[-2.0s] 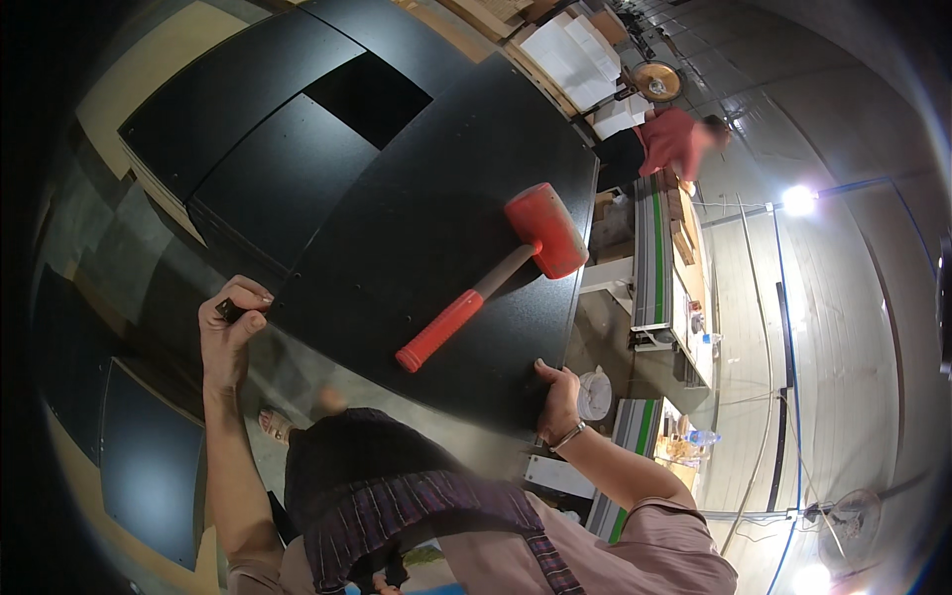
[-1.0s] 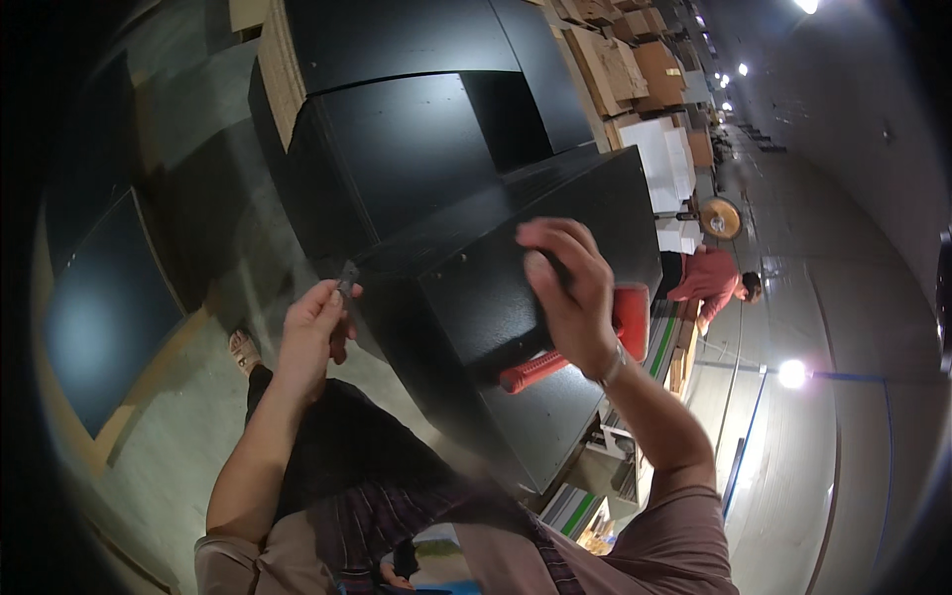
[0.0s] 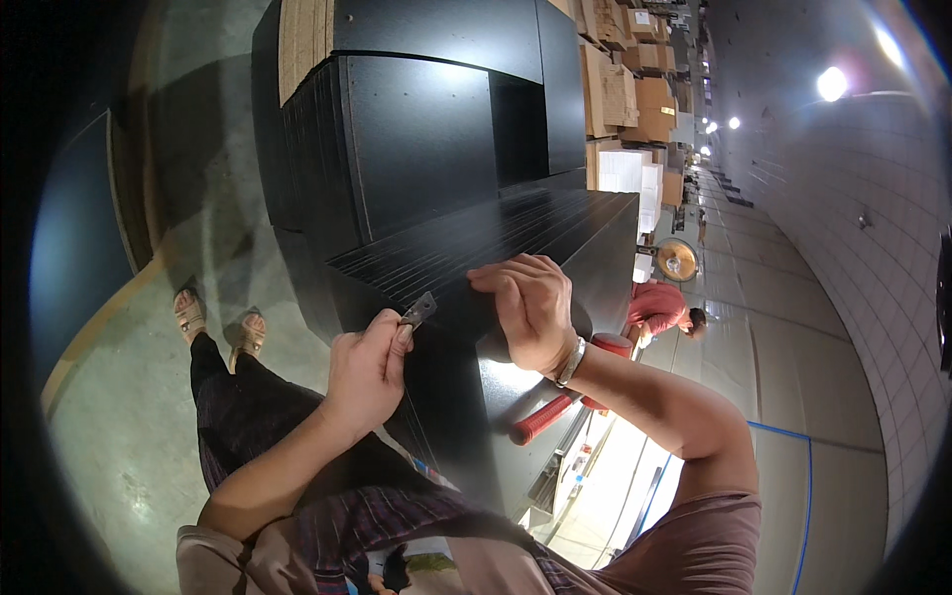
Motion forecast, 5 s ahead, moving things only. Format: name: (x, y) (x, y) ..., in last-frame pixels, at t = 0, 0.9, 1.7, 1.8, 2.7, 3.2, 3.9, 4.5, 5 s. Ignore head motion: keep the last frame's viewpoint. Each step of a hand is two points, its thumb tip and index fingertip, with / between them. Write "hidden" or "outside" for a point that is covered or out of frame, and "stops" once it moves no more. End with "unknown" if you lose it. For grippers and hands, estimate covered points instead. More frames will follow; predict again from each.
small metal blade knife: (415, 315) (395, 322) (409, 323) (406, 322) (383, 279) (380, 269) (350, 257) (336, 257) (331, 259)
left hand: (406, 328)/(401, 339) (427, 338)/(445, 295) (427, 332)/(453, 301) (428, 333)/(454, 299) (408, 307)/(414, 287) (405, 303)/(410, 283) (377, 282)/(376, 273) (366, 273)/(364, 261) (359, 274)/(363, 263)
right hand: (505, 280)/(488, 287) (586, 467)/(588, 468) (531, 471)/(522, 462) (536, 468)/(524, 461) (594, 344)/(596, 321) (511, 250)/(492, 252) (515, 245)/(497, 248) stops

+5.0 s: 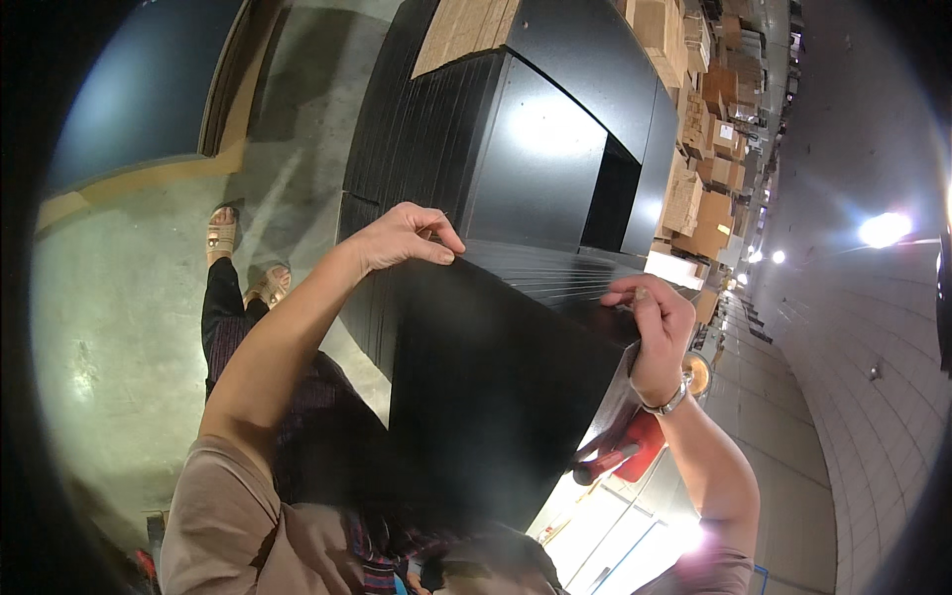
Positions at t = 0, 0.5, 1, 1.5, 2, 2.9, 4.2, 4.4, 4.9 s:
small metal blade knife: (427, 234) (434, 216) (401, 215) (397, 216) (370, 213) (425, 252) (389, 234) (403, 234) (406, 235)
left hand: (450, 261)/(458, 252) (447, 250)/(444, 243) (429, 243)/(429, 241) (428, 238)/(427, 241) (380, 218)/(377, 231) (421, 257)/(412, 287) (389, 241)/(386, 265) (420, 239)/(400, 256) (424, 250)/(403, 256)
right hand: (639, 287)/(617, 287) (636, 292)/(617, 291) (642, 297)/(619, 294) (644, 300)/(618, 297) (647, 308)/(618, 301) (639, 317)/(617, 305) (640, 317)/(614, 304) (641, 316)/(614, 308) (649, 327)/(621, 311)

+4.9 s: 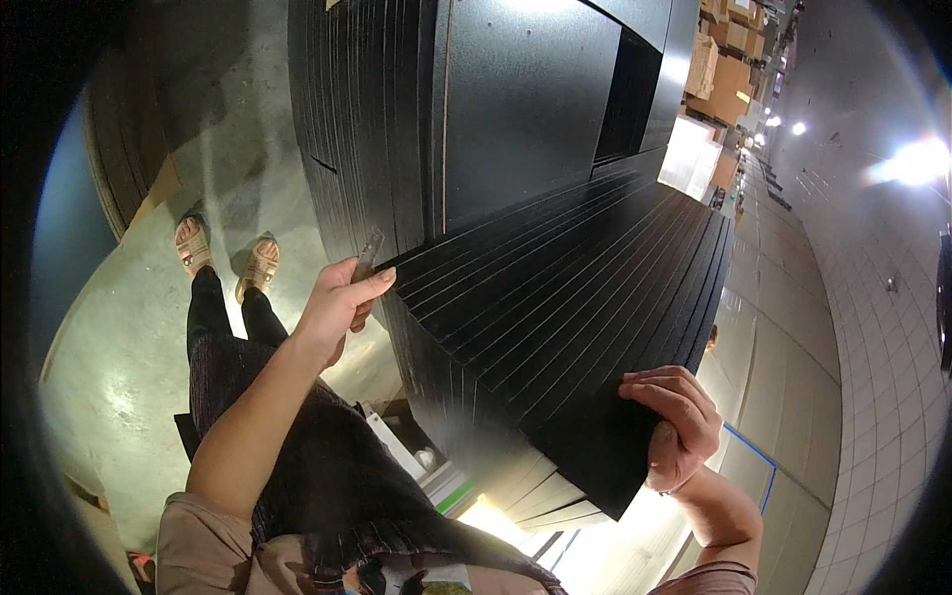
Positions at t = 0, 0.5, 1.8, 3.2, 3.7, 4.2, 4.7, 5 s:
small metal blade knife: (366, 259) (380, 263) (373, 271) (461, 357) (435, 373) (434, 371) (369, 233) (383, 74)
left hand: (393, 272)/(369, 287) (397, 304)/(393, 284) (367, 290)/(380, 301) (491, 360)/(498, 348) (478, 369)/(487, 365) (476, 372)/(471, 368) (407, 228)/(391, 243) (406, 66)/(405, 63)
right hand: (659, 421)/(633, 386) (656, 421)/(640, 395) (673, 411)/(640, 381) (662, 370)/(633, 354) (641, 365)/(624, 361) (634, 382)/(623, 372) (629, 394)/(615, 379) (615, 417)/(606, 394)

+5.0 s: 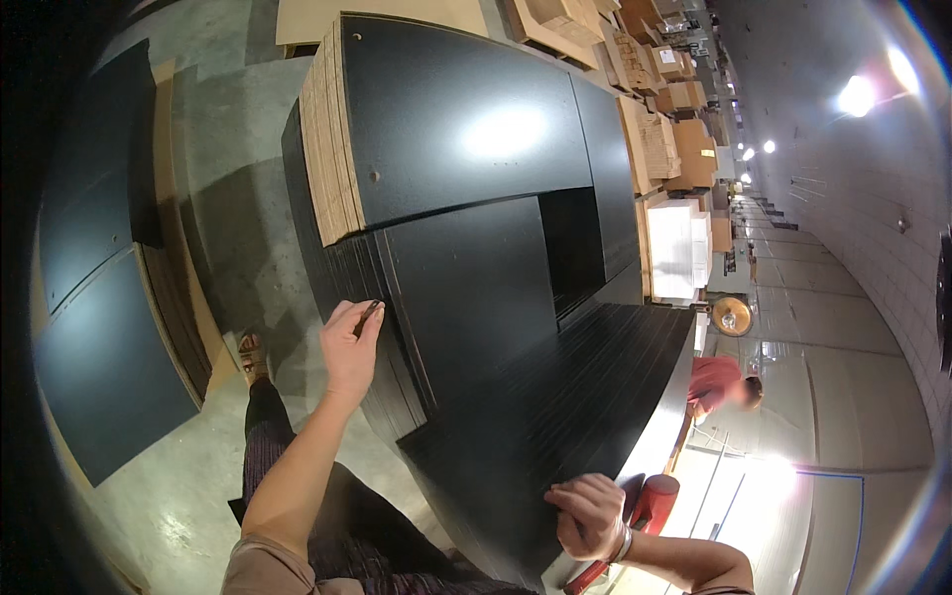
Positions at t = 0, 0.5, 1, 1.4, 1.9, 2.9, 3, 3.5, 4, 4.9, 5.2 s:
small metal blade knife: (366, 317) (351, 279) (344, 275) (347, 265) (355, 250) (352, 253) (352, 258) (351, 257) (347, 263) (348, 244) (348, 244)
left hand: (378, 309)/(377, 305) (364, 274)/(366, 263) (360, 271)/(362, 261) (363, 259)/(363, 263) (369, 256)/(365, 260) (369, 256)/(364, 264) (369, 257)/(364, 265) (366, 253)/(362, 263) (369, 262)/(361, 271) (365, 248)/(359, 255) (364, 248)/(360, 253)
right hand: (570, 512)/(556, 497) (565, 528)/(554, 495) (565, 537)/(555, 502) (565, 537)/(555, 503) (567, 539)/(557, 507) (571, 539)/(559, 505) (569, 539)/(558, 505) (564, 536)/(557, 506) (559, 534)/(552, 505) (567, 530)/(559, 501) (567, 528)/(559, 501)

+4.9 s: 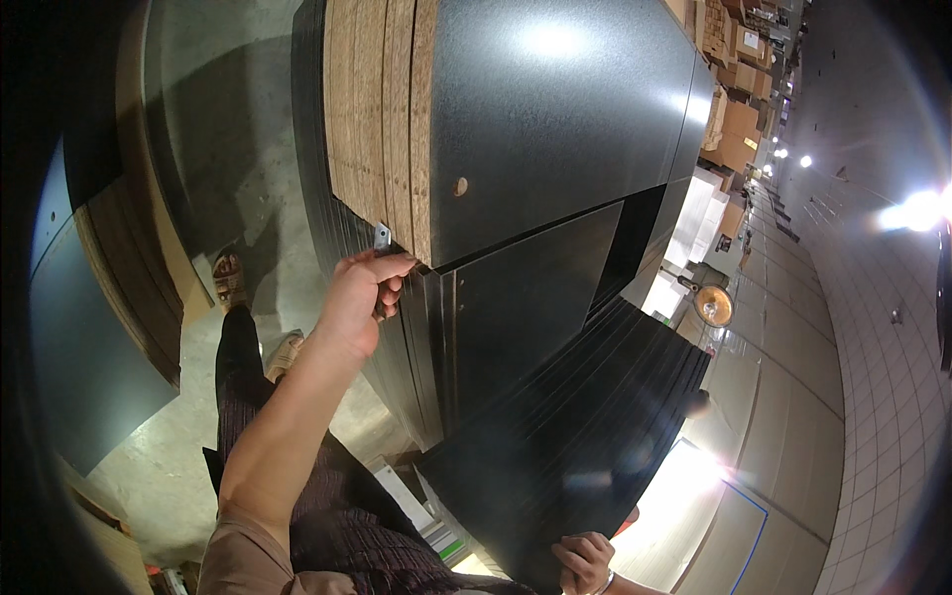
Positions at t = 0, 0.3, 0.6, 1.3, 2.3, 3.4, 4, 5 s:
small metal blade knife: (381, 245) (380, 244) (378, 247) (372, 247) (346, 294) (451, 541) (453, 541) (517, 562)
left hand: (407, 258)/(397, 266) (404, 256)/(397, 261) (407, 257)/(393, 264) (390, 246)/(385, 261) (353, 291)/(363, 307) (453, 539)/(448, 547) (454, 545)/(448, 542) (511, 572)/(488, 570)
right hand: (560, 570)/(558, 546) (560, 568)/(558, 545) (559, 570)/(557, 546) (560, 569)/(556, 545) (559, 562)/(555, 545) (542, 553)/(543, 542) (548, 546)/(549, 526) (571, 538)/(566, 531)

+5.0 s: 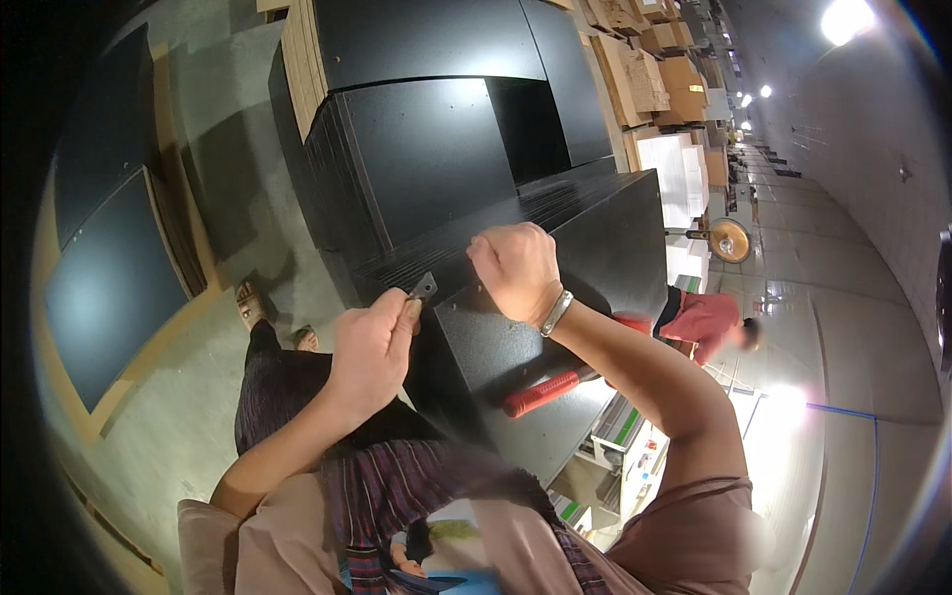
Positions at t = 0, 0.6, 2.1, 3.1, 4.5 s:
small metal blade knife: (419, 292) (400, 286) (414, 297) (394, 286) (361, 276)
left hand: (408, 299)/(396, 328) (397, 298)/(391, 321) (406, 308)/(404, 329) (390, 297)/(389, 316) (360, 284)/(364, 300)
right hand: (477, 241)/(487, 261) (481, 247)/(482, 256) (490, 248)/(480, 256) (491, 246)/(478, 252) (500, 244)/(490, 255)

